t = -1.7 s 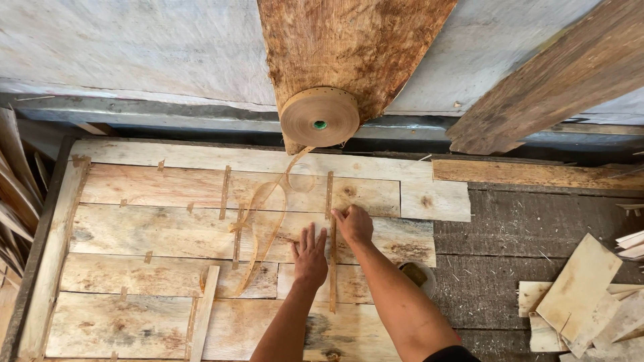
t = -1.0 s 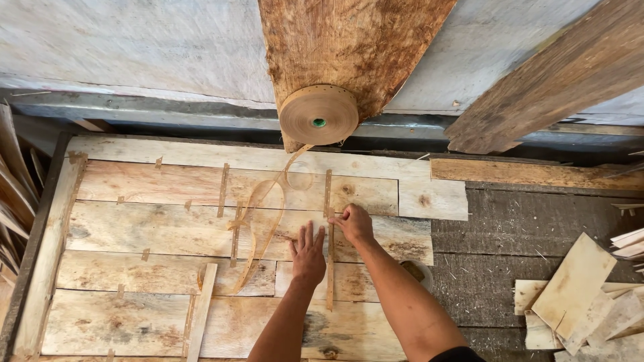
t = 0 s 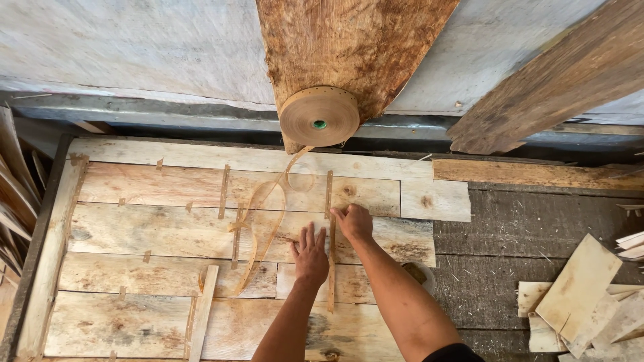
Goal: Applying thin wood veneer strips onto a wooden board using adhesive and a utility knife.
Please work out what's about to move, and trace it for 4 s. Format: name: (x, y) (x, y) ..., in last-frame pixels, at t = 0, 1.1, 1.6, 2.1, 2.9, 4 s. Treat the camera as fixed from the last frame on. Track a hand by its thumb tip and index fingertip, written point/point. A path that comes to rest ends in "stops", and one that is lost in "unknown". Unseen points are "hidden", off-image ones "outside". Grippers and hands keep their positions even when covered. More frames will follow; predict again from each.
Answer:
right hand: (330, 210)/(346, 220) (329, 232)/(346, 217) (330, 243)/(343, 221) (333, 259)/(341, 229) (331, 224)/(345, 223) (327, 221)/(343, 218)

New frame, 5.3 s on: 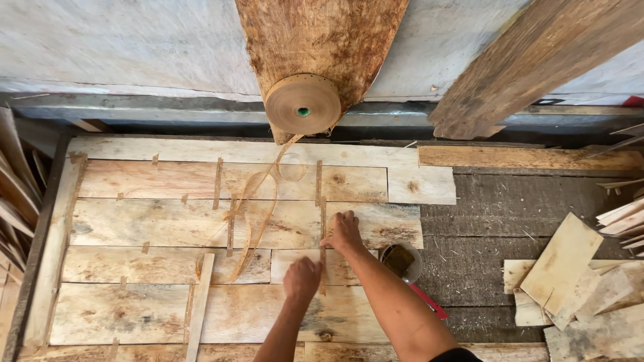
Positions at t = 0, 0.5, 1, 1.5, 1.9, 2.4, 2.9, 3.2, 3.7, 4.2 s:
long brown paper tape strip: (323, 241) (320, 240) (319, 237) (318, 235) (317, 235) (318, 226) stops
left hand: (318, 260)/(313, 266) (325, 277)/(316, 284) (320, 272)/(318, 276) (320, 268)/(317, 274) (318, 269)/(316, 273) (323, 272)/(320, 273) (337, 286)/(336, 287) (317, 276)/(312, 274) (317, 276)/(313, 270) (318, 279)/(315, 277)
right hand: (320, 245)/(336, 218) (319, 255)/(334, 218) (318, 250)/(330, 223) (314, 250)/(328, 220) (314, 249)/(327, 220) (314, 250)/(331, 219) (316, 249)/(332, 218) (313, 251)/(326, 220) (348, 265)/(352, 249) (373, 272)/(391, 261)

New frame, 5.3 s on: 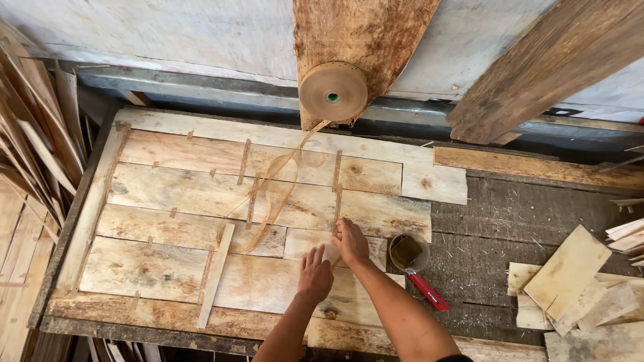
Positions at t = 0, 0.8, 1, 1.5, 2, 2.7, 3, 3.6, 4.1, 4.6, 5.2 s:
red utility knife: (428, 291) (428, 291) (428, 291) (428, 291) (428, 291) (401, 296) (361, 261) (350, 243) stops
right hand: (331, 239)/(338, 226) (336, 239)/(333, 224) (339, 240)/(335, 223) (339, 235)/(335, 222) (367, 277)/(368, 268) (400, 304)/(409, 295) (366, 265)/(369, 254) (356, 248)/(361, 237) stops

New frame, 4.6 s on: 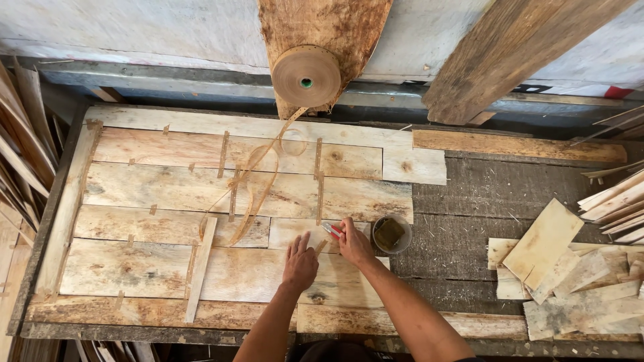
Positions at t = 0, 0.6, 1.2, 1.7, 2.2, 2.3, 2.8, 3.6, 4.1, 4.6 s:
red utility knife: (333, 231) (332, 231) (330, 232) (336, 224) (354, 232) stops
right hand: (341, 234)/(343, 224) (339, 233)/(344, 224) (338, 236)/(342, 227) (342, 228)/(347, 220) (330, 237)/(326, 232) (329, 234)/(324, 228) (333, 239)/(317, 221) (332, 232)/(322, 223) (334, 239)/(318, 227) (339, 238)/(328, 219)

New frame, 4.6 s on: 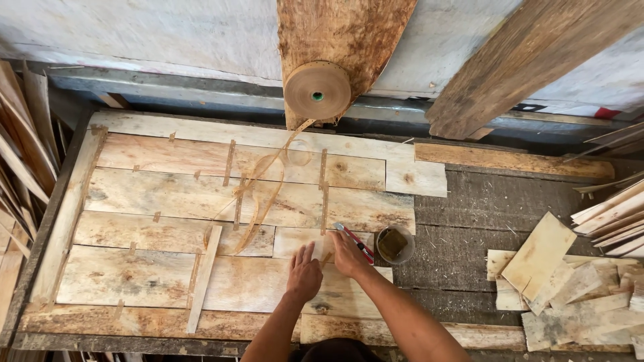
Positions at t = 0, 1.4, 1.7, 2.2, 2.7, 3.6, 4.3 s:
red utility knife: (356, 242) (355, 234) (348, 230) (348, 233) (307, 246) (292, 246) (342, 235)
short brown paper tape piece: (325, 258) (309, 252) (309, 263) (304, 263) (292, 267) (293, 264) (293, 261)
left hand: (319, 270)/(316, 267) (307, 264)/(304, 263) (304, 276)/(301, 273) (299, 279)/(297, 278) (287, 279)/(285, 272) (287, 277)/(285, 270) (287, 273)/(284, 270)
right hand: (339, 248)/(329, 230) (359, 261)/(359, 237) (360, 252)/(355, 228) (354, 250)/(352, 224) (318, 263)/(309, 236) (305, 266)/(295, 237) (347, 253)/(352, 234)

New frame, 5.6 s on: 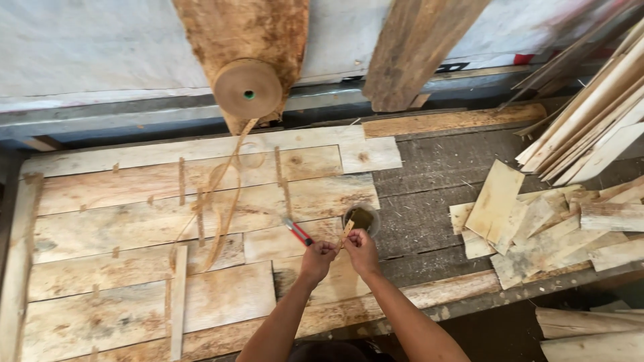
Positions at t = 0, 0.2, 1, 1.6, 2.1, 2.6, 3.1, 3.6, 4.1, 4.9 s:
short brown paper tape piece: (345, 232) (361, 223) (363, 223) (363, 223) (364, 221) (359, 223) (357, 227) (356, 230) (354, 218) (265, 263)
left hand: (337, 248)/(334, 249) (351, 238)/(350, 238) (353, 223)/(348, 217) (354, 225)/(349, 216) (356, 226)/(349, 212) (357, 226)/(345, 216) (357, 235)/(347, 228) (352, 246)/(344, 240) (329, 248)/(328, 237) (267, 280)/(260, 274)
right hand: (343, 237)/(346, 237) (359, 228)/(362, 225) (358, 225)/(367, 222) (356, 224)/(362, 221) (365, 217)/(363, 221) (357, 219)/(369, 221) (358, 220)/(369, 222) (359, 219)/(369, 222) (348, 214)/(348, 213) (265, 246)/(268, 244)

